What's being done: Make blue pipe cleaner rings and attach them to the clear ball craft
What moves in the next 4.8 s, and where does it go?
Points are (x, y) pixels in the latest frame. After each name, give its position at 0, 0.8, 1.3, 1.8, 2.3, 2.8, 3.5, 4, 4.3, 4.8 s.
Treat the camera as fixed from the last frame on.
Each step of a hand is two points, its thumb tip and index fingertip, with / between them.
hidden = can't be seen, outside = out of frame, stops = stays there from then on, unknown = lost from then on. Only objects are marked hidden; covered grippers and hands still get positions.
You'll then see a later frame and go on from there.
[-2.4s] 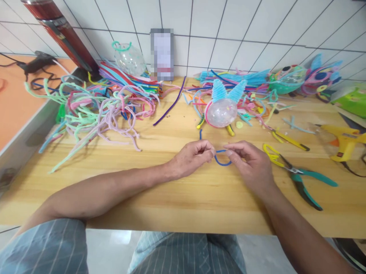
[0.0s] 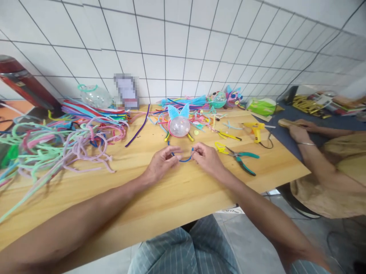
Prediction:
short blue pipe cleaner: (185, 161) (181, 176) (178, 177) (176, 174) (180, 171) stops
yellow hot glue gun: (256, 129) (256, 129) (254, 126) (232, 140) (204, 158) (205, 160) stops
left hand: (183, 157)/(180, 150) (182, 164)/(186, 164) (180, 161)/(183, 163) (178, 157)/(179, 161) (177, 156)/(177, 160) stops
right hand: (193, 155)/(194, 155) (253, 141)/(262, 140) (247, 128)/(251, 131) unknown

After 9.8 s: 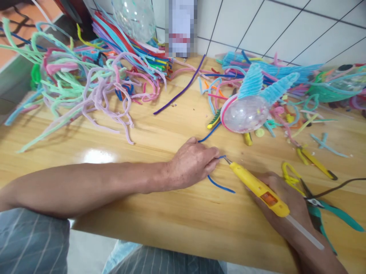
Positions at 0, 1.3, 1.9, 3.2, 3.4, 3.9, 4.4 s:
short blue pipe cleaner: (212, 180) (209, 181) (216, 181) (235, 175) (236, 171) (232, 168) (229, 171)
yellow hot glue gun: (260, 189) outside outside stops
left hand: (215, 159)/(211, 162) (217, 160)/(214, 165) (219, 157)/(217, 162) (237, 163)/(231, 152) (236, 155)/(229, 153) (232, 154)/(225, 146) (228, 158)/(227, 155)
right hand: (257, 184)/(255, 187) outside unknown

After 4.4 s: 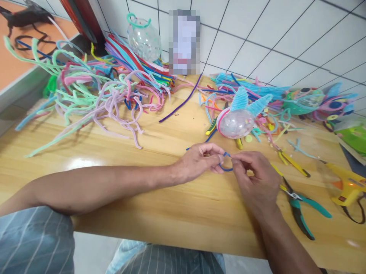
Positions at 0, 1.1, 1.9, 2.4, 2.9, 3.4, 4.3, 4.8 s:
short blue pipe cleaner: (226, 170) (225, 172) (224, 172) (223, 172) (223, 174) (225, 175) (222, 177) (222, 178)
left hand: (225, 159)/(224, 156) (226, 163)/(224, 159) (227, 164)/(222, 161) (227, 162)/(223, 162) (223, 162)/(221, 164) (224, 161)/(221, 163) (222, 163)/(219, 166) (222, 163)/(219, 166)
right hand: (236, 159)/(231, 158) (234, 160)/(228, 160) (232, 162)/(226, 161) (231, 162)/(225, 161) (229, 162)/(225, 161) (230, 161)/(229, 155) (229, 162)/(229, 167) (230, 162)/(230, 165)

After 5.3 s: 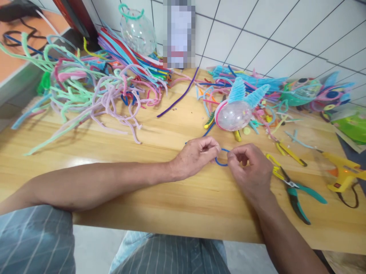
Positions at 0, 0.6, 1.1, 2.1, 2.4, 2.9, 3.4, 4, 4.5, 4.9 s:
left hand: (220, 150)/(217, 154) (218, 149)/(217, 152) (218, 148)/(217, 153) (217, 144)/(213, 149) (215, 144)/(212, 149) (218, 147)/(213, 152) (225, 151)/(213, 152) (226, 147)/(211, 148) (220, 145)/(214, 150) (216, 149)/(215, 154)
right hand: (231, 153)/(231, 158) (215, 158)/(218, 152) (219, 156)/(220, 154) (214, 161)/(221, 155) (214, 162)/(218, 157) (218, 158)/(218, 157) (223, 156)/(235, 141) (229, 145)/(229, 136) (231, 146)/(228, 145) (225, 150)/(224, 156)

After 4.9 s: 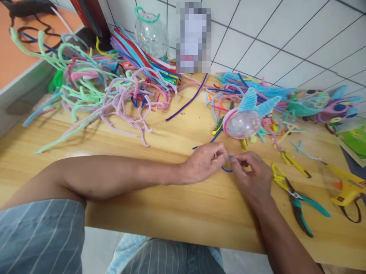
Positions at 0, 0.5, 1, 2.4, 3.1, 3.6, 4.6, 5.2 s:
left hand: (224, 158)/(223, 162) (224, 154)/(222, 159) (225, 156)/(222, 160) (225, 154)/(222, 159) (226, 147)/(219, 152) (226, 150)/(221, 155) (227, 162)/(222, 165) (227, 153)/(222, 157)
right hand: (233, 159)/(231, 164) (236, 160)/(235, 164) (234, 160)/(235, 167) (235, 159)/(234, 166) (225, 165)/(230, 157) (231, 162)/(234, 155) (234, 163)/(234, 169) (237, 156)/(239, 168)

